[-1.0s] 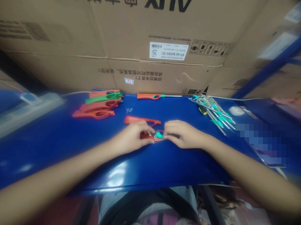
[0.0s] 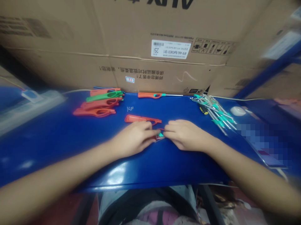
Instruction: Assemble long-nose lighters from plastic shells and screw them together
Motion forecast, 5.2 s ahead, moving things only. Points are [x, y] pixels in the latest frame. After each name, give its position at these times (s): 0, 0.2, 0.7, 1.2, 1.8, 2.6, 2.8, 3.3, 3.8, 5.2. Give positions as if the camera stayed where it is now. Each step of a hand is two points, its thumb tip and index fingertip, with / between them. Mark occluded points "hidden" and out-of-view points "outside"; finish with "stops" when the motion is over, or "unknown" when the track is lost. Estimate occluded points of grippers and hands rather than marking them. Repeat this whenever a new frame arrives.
clear lighter fuel tank: hidden hidden hidden hidden [208, 101] [158, 121] [155, 123] [154, 126] [153, 126] [150, 128]
left hand: [155, 139]/[160, 134] [156, 139]/[157, 135] [154, 139]/[159, 133] [148, 138]/[148, 132] [150, 136]/[152, 132] [158, 131]/[160, 122] [157, 127]/[158, 128] [155, 125]/[153, 134] [154, 125]/[157, 128] [157, 131]/[156, 129]
right hand: [169, 136]/[168, 139] [167, 136]/[166, 137] [189, 104]/[186, 99] [205, 102]/[207, 102] [205, 103]/[207, 104] [165, 121]/[166, 122] [162, 136]/[161, 134] [167, 139]/[162, 138] [166, 136]/[163, 138] [160, 130]/[164, 131]

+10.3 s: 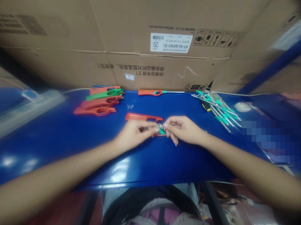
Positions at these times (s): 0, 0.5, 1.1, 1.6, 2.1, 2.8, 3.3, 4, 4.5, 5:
clear lighter fuel tank: [153, 128] [153, 127] [153, 128] [154, 126] [154, 126] [154, 127] [150, 125] [150, 132] stops
left hand: [158, 131]/[160, 126] [157, 130]/[159, 126] [158, 131]/[160, 127] [159, 129]/[162, 125] [159, 129]/[162, 125] [159, 131]/[161, 126] [155, 128]/[156, 125] [148, 137]/[151, 134] [149, 136]/[151, 136] [149, 136]/[152, 136]
right hand: [160, 126]/[167, 131] [161, 124]/[165, 129] [160, 126]/[166, 131] [161, 122]/[166, 127] [162, 123]/[166, 128] [162, 122]/[167, 129] [164, 122]/[163, 125] [167, 132]/[165, 130] [167, 136]/[166, 134] [167, 135]/[167, 134]

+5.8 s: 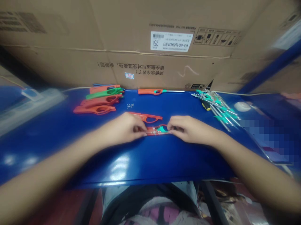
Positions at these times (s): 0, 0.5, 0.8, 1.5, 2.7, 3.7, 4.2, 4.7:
orange upper lighter shell: [144, 117] [144, 117] [144, 117] [144, 117] [145, 118] [155, 129] stops
left hand: [145, 134]/[148, 135] [143, 134]/[148, 136] [145, 135]/[149, 133] [148, 134]/[151, 134] [136, 118]/[136, 118] [150, 135]/[151, 131] [147, 136]/[150, 130] [146, 135]/[147, 132]
right hand: [171, 131]/[170, 133] [171, 132]/[169, 132] [167, 134]/[160, 132] [167, 150]/[152, 137] [170, 124]/[163, 122] [164, 136]/[162, 127] [164, 137]/[160, 127] [165, 134]/[160, 127]

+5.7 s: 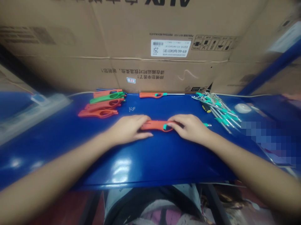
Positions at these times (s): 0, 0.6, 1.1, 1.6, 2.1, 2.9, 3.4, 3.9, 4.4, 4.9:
orange lower lighter shell: [156, 127] [156, 131] [156, 133] [155, 134] [154, 130] [146, 120] [148, 122] [152, 127] stops
orange upper lighter shell: [156, 124] [156, 128] [156, 130] [155, 132] [154, 128] [146, 118] [148, 121] [152, 125] stops
green plastic trigger: [165, 127] [164, 129] hidden hidden hidden [151, 119] [153, 121] [155, 124] [156, 126] [156, 127]
metal nozzle tube with green collar: [203, 125] [204, 125] [202, 125] [197, 126] [187, 121] [175, 114] [179, 117] [172, 125] [173, 123] [172, 125]
left hand: [152, 134]/[149, 124] [153, 134]/[153, 128] [153, 137]/[148, 133] [154, 138]/[147, 136] [151, 135]/[144, 133] [144, 124]/[140, 124] [146, 126]/[140, 128] [150, 131]/[147, 130] [149, 130]/[144, 130] [152, 132]/[143, 134]
right hand: [168, 124]/[167, 124] [166, 137]/[163, 126] [166, 135]/[162, 129] [164, 136]/[160, 132] [169, 129]/[171, 128] [181, 114]/[182, 113] [182, 117]/[179, 112] [169, 127]/[165, 123] [171, 125]/[170, 124] [170, 128]/[169, 126]

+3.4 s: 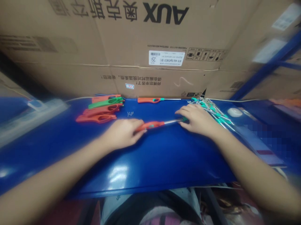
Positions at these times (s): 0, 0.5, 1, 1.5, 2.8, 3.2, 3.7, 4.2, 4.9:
orange lower lighter shell: [147, 127] [151, 131] [149, 130] [149, 131] [154, 130] [155, 130] stops
orange upper lighter shell: [147, 125] [151, 129] [149, 128] [149, 129] [154, 128] [155, 128] stops
green plastic trigger: [151, 126] [153, 128] [154, 130] [154, 132] [163, 130] [164, 129] stops
metal nozzle tube with green collar: [176, 121] [170, 129] [170, 127] [170, 129] [180, 127] [188, 126] stops
black and yellow screwdriver: [201, 112] [201, 112] [201, 112] [201, 112] [201, 112] [203, 107] [205, 100] [210, 94] [200, 95]
left hand: [145, 131]/[139, 132] [148, 135]/[146, 134] [148, 134]/[143, 135] [151, 137]/[142, 139] [147, 133]/[149, 127] [148, 134]/[150, 127] [148, 135]/[152, 128] stops
right hand: [179, 121]/[176, 116] [167, 131]/[163, 127] [169, 129]/[168, 129] [168, 132]/[167, 130] [173, 129]/[178, 125] [195, 115]/[197, 108] [201, 103]/[200, 101] [202, 93]/[204, 98] [188, 95]/[190, 96]

